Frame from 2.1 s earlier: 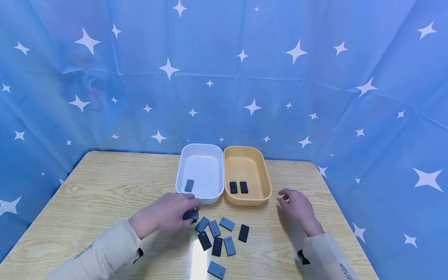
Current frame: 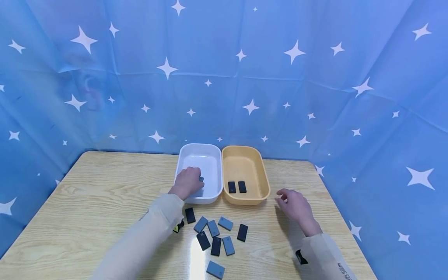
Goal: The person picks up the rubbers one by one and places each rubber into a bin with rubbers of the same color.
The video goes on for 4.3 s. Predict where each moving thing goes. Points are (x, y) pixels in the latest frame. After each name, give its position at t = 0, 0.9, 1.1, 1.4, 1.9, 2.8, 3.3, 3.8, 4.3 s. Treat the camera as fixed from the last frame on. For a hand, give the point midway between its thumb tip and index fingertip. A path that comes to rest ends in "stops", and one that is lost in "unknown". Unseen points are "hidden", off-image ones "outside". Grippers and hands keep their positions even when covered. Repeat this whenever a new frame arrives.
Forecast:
left hand: (206, 181) (207, 183) (207, 184) (207, 184) (209, 179) (201, 179) (193, 192) (186, 202) (184, 207)
right hand: (283, 197) (283, 197) (282, 197) (282, 198) (283, 197) (281, 199) (280, 202) (276, 206) (269, 214)

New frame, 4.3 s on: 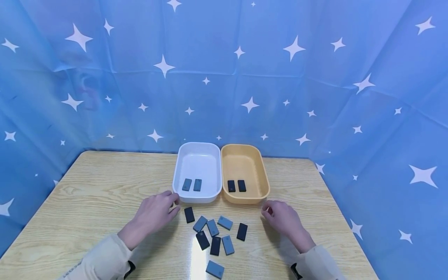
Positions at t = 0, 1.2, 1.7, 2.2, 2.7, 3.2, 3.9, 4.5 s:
black rubber: (242, 232) (242, 231) (242, 231) (241, 228) (245, 222) (250, 214) (253, 201) (254, 184)
right hand: (268, 213) (244, 228) (243, 229) (244, 230) (249, 225) (254, 216) (256, 202) (257, 185)

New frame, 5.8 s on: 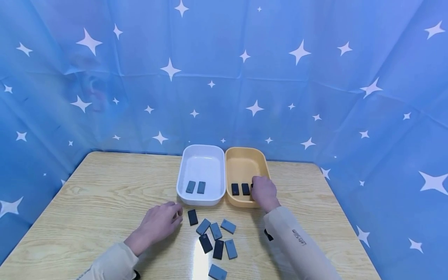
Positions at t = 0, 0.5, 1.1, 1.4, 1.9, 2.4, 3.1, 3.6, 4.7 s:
left hand: (186, 218) (186, 218) (186, 219) (185, 219) (188, 221) (196, 223) (209, 223) (211, 224) (213, 225)
right hand: (259, 187) (260, 188) (260, 187) (261, 186) (263, 186) (276, 189) (289, 194) (285, 203) (282, 204)

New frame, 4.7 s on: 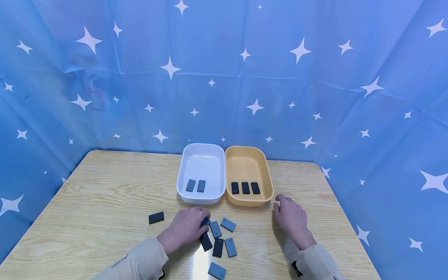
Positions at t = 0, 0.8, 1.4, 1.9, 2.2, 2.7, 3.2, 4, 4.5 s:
gray-blue rubber: (205, 222) (204, 221) (204, 218) (206, 207) (209, 200) (212, 188) (212, 179) (215, 185) (215, 184)
left hand: (212, 224) (211, 221) (212, 218) (215, 207) (218, 200) (221, 187) (219, 181) (220, 186) (219, 186)

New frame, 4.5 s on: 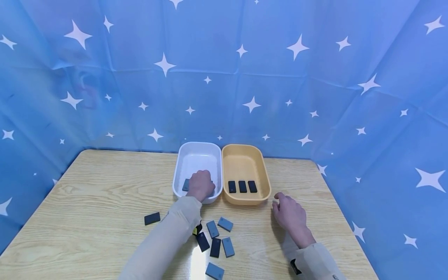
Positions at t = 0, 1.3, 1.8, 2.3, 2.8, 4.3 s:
left hand: (216, 185) (204, 178) (191, 186) (181, 198) (180, 212) (186, 218)
right hand: (281, 201) (281, 203) (281, 204) (278, 206) (270, 215) (219, 249)

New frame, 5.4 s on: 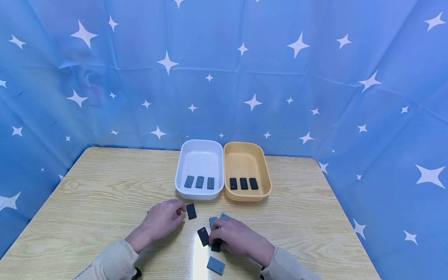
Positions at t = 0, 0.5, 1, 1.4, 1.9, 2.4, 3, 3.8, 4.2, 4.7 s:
black rubber: (216, 244) (217, 245) (216, 244) (216, 238) (220, 229) (226, 217) (234, 197) (241, 176) (240, 171) (236, 169)
right hand: (220, 247) (221, 248) (221, 245) (221, 238) (224, 231) (231, 217) (238, 200) (245, 178) (244, 173) (242, 172)

